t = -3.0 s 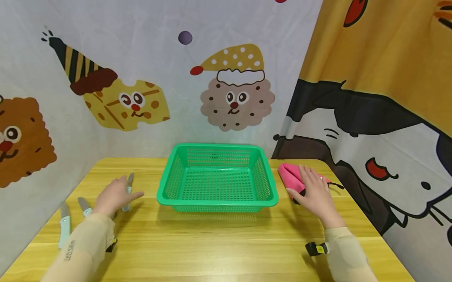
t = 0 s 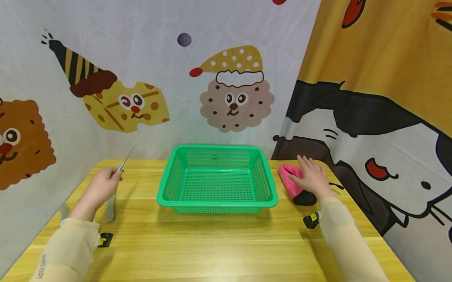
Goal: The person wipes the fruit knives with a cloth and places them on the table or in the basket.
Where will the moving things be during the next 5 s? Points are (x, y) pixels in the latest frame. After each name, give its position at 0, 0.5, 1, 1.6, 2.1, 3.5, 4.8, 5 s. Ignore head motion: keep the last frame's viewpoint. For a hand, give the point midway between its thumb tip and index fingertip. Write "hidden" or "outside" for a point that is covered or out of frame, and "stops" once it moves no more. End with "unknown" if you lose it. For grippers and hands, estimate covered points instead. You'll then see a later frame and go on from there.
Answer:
mint-handled fruit knife: (121, 168) (131, 164) (152, 162) (169, 163) (179, 165) (194, 168) (208, 179) (209, 179)
pink cloth with black trim: (295, 179) (295, 179) (293, 181) (292, 181) (291, 181) (295, 163) (232, 173) (232, 173)
left hand: (122, 174) (133, 170) (154, 170) (173, 167) (183, 168) (198, 171) (214, 175) (215, 176)
right hand: (296, 167) (293, 168) (290, 171) (289, 173) (288, 174) (295, 150) (225, 164) (225, 163)

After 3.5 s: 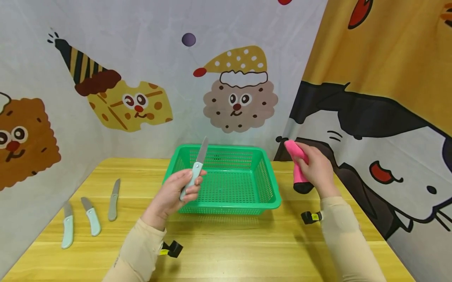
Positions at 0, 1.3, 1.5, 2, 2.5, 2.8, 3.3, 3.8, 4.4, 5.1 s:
mint-handled fruit knife: (196, 168) (211, 181) (212, 181) (218, 175) (215, 175) (214, 175) (212, 180) (216, 176) stops
pink cloth with black trim: (299, 165) (235, 175) (235, 175) (245, 162) (251, 158) (248, 164) (234, 183) (237, 176) (246, 165) (253, 166)
left hand: (200, 172) (217, 176) (218, 178) (222, 180) (219, 182) (219, 181) (217, 182) (219, 181) (222, 183) (219, 182)
right hand: (298, 152) (228, 165) (228, 164) (238, 150) (247, 143) (244, 151) (227, 169) (230, 163) (241, 152) (250, 151)

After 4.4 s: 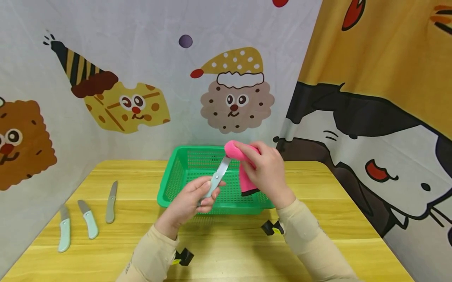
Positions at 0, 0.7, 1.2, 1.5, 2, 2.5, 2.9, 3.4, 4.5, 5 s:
mint-handled fruit knife: (216, 176) (214, 174) (213, 174) (209, 184) (209, 181) (214, 175) (215, 176) (213, 174) (203, 159) (206, 162)
pink cloth with black trim: (244, 164) (250, 165) (236, 183) (230, 187) (229, 182) (238, 167) (242, 164) (254, 163) (255, 170) (235, 184)
left hand: (220, 183) (216, 182) (216, 182) (214, 182) (213, 183) (216, 182) (217, 184) (216, 181) (200, 163) (203, 163)
right hand: (239, 152) (248, 151) (232, 169) (224, 174) (224, 169) (233, 154) (238, 150) (254, 148) (258, 155) (235, 169)

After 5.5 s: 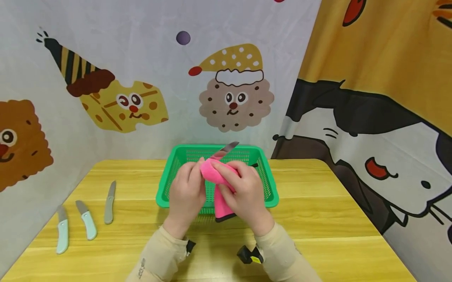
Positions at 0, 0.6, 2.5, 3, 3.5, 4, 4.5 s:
mint-handled fruit knife: (215, 156) (208, 163) (206, 164) (207, 163) (206, 163) (203, 162) (212, 153)
pink cloth with black trim: (220, 187) (234, 168) (225, 174) (238, 166) (244, 164) (230, 174) (218, 183)
right hand: (216, 171) (235, 154) (225, 159) (239, 150) (248, 148) (232, 159) (217, 167)

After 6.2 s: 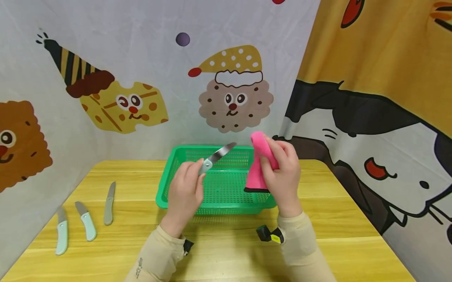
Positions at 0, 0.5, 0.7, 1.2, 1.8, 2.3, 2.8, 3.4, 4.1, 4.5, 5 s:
mint-handled fruit knife: (207, 164) (205, 160) (208, 150) (222, 140) (222, 154) (220, 163) (220, 169) (215, 175) (210, 178) stops
pink cloth with black trim: (258, 161) (287, 167) (293, 170) (297, 179) (298, 180) (297, 180) (295, 180) stops
left hand: (205, 167) (202, 162) (205, 153) (220, 143) (220, 156) (219, 166) (219, 171) (215, 172) (219, 148) (204, 142) (173, 157)
right hand: (265, 146) (294, 151) (301, 155) (304, 164) (305, 165) (303, 165) (302, 165) stops

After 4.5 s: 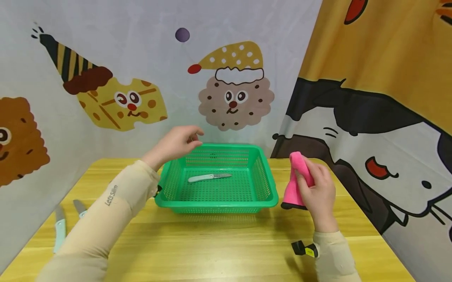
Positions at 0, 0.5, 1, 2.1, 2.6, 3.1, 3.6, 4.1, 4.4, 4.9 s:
pink cloth with black trim: (295, 180) (294, 181) (293, 181) (293, 181) (288, 177) (277, 173) (267, 172) (256, 173) (249, 175) (239, 176)
olive-handled fruit knife: (110, 202) (110, 202) (110, 202) (107, 202) (115, 197) (126, 179) (142, 150) (171, 145) (185, 148) (204, 156)
left hand: (204, 140) (172, 155) (129, 167) (109, 203) (113, 203) unknown
right hand: (302, 166) (300, 166) (299, 167) (299, 167) (292, 163) (279, 157) (268, 157) (257, 157) (249, 159) (237, 161)

